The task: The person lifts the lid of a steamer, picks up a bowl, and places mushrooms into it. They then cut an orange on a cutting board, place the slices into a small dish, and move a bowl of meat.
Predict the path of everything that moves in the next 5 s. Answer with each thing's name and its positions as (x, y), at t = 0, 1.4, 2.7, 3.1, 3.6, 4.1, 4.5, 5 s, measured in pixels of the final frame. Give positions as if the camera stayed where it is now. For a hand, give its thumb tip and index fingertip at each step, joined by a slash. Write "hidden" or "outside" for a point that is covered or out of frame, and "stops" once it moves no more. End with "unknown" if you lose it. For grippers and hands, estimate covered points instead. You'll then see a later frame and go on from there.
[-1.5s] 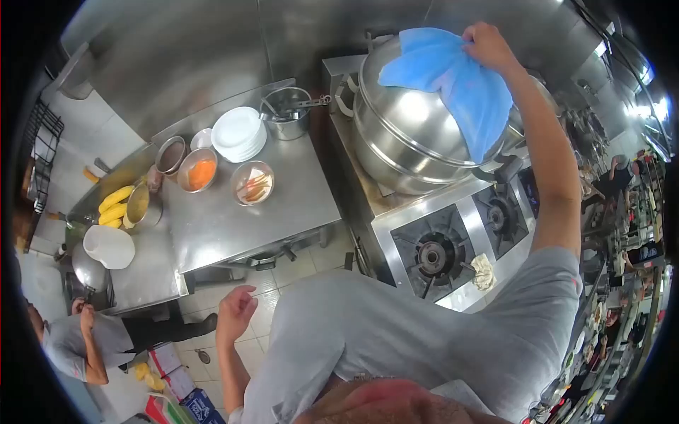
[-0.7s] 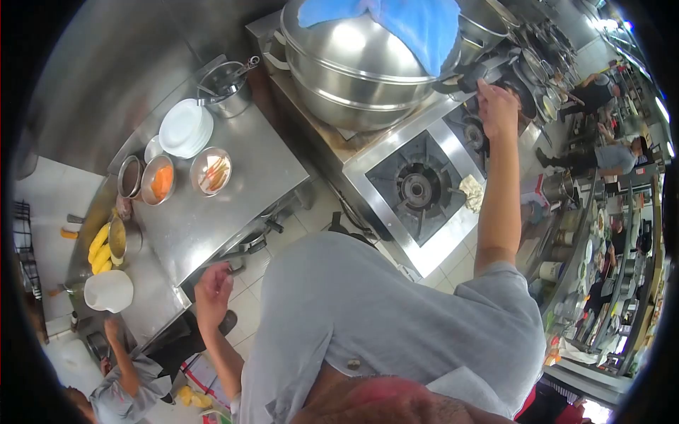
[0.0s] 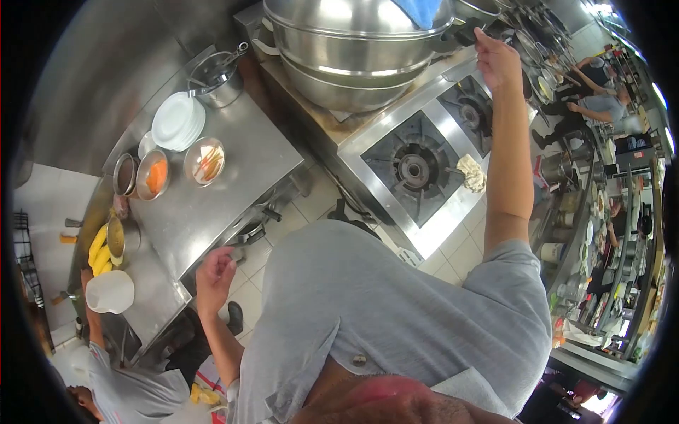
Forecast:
long white knotted towel: hidden (584, 362) (593, 338) (598, 339) (584, 348) (580, 339) stops
left hand: (232, 264)/(230, 252) (497, 346)/(500, 342) (602, 334)/(599, 343) (598, 330)/(594, 339) (579, 357)/(575, 358) (529, 396)/(526, 396) (543, 400)/(542, 400) (585, 414)/(589, 411)
right hand: (477, 29)/(482, 41) (466, 377)/(461, 378) (591, 345)/(595, 337) (597, 345)/(597, 340) (571, 364)/(576, 365) (535, 406)/(537, 403) (476, 413)/(475, 413) (541, 410)/(542, 409)

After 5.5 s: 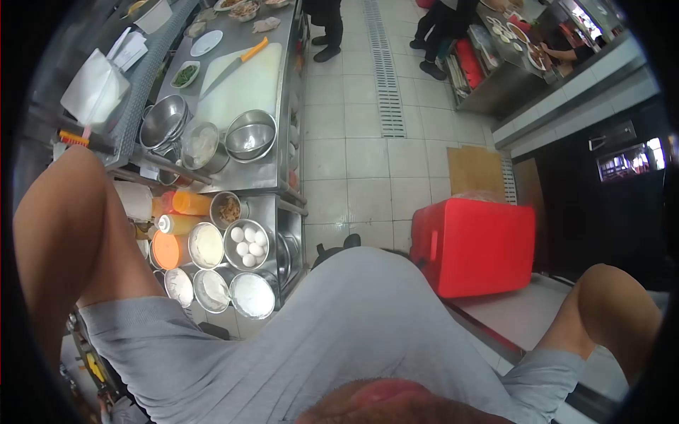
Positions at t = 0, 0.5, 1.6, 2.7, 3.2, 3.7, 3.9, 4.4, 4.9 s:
white square dish of cooked greens: (186, 75) (186, 75) (186, 75) (183, 72) (265, 5) outside (492, 17) (519, 42) (518, 37)

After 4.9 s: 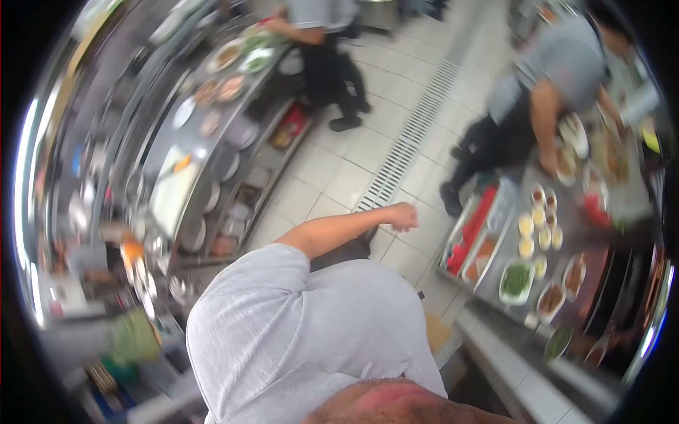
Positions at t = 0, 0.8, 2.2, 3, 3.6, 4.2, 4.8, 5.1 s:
white paper tissue: hidden hidden (80, 211) (156, 168) (186, 128) (179, 154) (171, 188) (152, 191)
left hand: (417, 224)/(409, 228) (197, 220)/(200, 220) (73, 209)/(74, 212) (140, 161)/(140, 159) (165, 198)/(168, 199) (161, 199)/(164, 200) (146, 192)/(152, 191) (131, 196)/(134, 194)
right hand: (412, 339)/(409, 342) (223, 149)/(229, 142) (171, 156)/(174, 156) (142, 154)/(144, 159) (180, 124)/(180, 123) (178, 120)/(178, 120) (153, 180)/(152, 180) (137, 191)/(132, 191)

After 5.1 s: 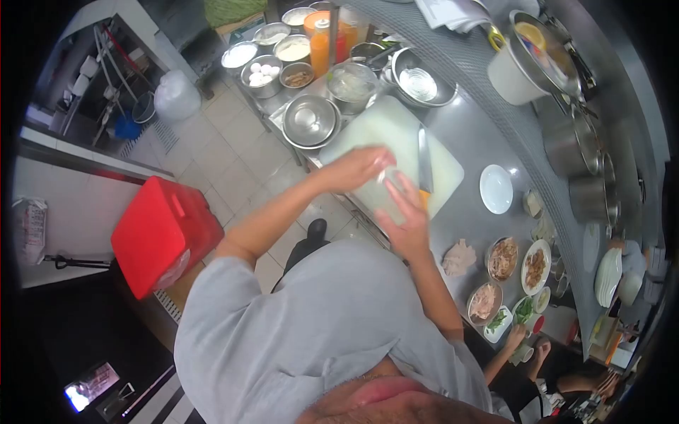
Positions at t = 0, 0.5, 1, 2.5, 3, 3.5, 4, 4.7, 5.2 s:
white paper tissue: (388, 177) (360, 122) (337, 83) (337, 83) hidden hidden hidden hidden hidden
small steel mixing bowl: (310, 121) (310, 121) (309, 118) (233, 116) (254, 99) (326, 192) (381, 366) outside outside
left hand: (384, 159)/(390, 155) (354, 86)/(347, 80) (297, 109)/(290, 101) (214, 114)/(215, 117) (241, 101)/(252, 103) (307, 177)/(322, 179) (388, 362)/(388, 362) outside outside
right hand: (382, 210)/(389, 184) (400, 233)/(408, 220) (389, 193)/(394, 183) (283, 116)/(290, 111) (308, 158)/(317, 156) (356, 298)/(360, 297) (369, 398)/(370, 397) outside outside

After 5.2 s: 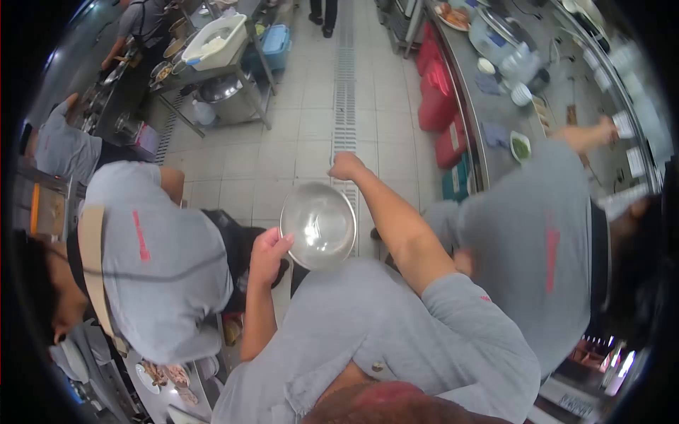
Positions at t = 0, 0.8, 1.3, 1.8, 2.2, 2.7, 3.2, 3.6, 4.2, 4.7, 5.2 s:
small steel mixing bowl: (318, 226) (315, 15) outside outside outside outside outside outside outside outside outside
left hand: (290, 237)/(294, 239) (301, 16)/(301, 19) outside outside outside outside outside outside outside outside outside
right hand: (329, 173)/(338, 167) (389, 86)/(390, 87) (387, 14)/(385, 16) outside outside outside outside outside outside stops

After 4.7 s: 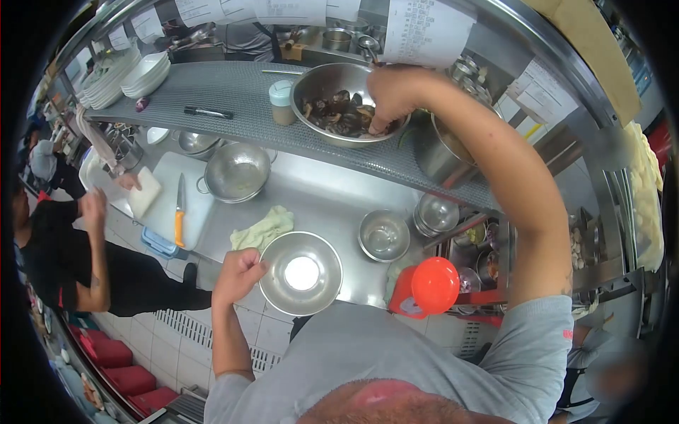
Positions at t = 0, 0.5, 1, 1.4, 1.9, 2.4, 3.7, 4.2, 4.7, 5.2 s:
small steel mixing bowl: (300, 273) (313, 229) (323, 212) (334, 272) (247, 319) (233, 367) (158, 328) (140, 352) (85, 317) (49, 281)
dark brown mushroom: hidden hidden (359, 102) (335, 296) (258, 325) (240, 368) (157, 324) (141, 348) (85, 313) (50, 280)
left hand: (266, 265)/(252, 274) (276, 211)/(257, 219) (281, 194)/(264, 200) (293, 257)/(278, 270) (221, 325)/(218, 335) (220, 385)/(226, 394) (157, 349)/(165, 354) (145, 369)/(149, 369) (85, 329)/(88, 330) (48, 290)/(49, 296)
right hand: (382, 130)/(392, 111) (390, 126)/(394, 113) (374, 118)/(371, 109) (340, 246)/(327, 230) (271, 255)/(269, 238) (257, 246)/(258, 244) unknown

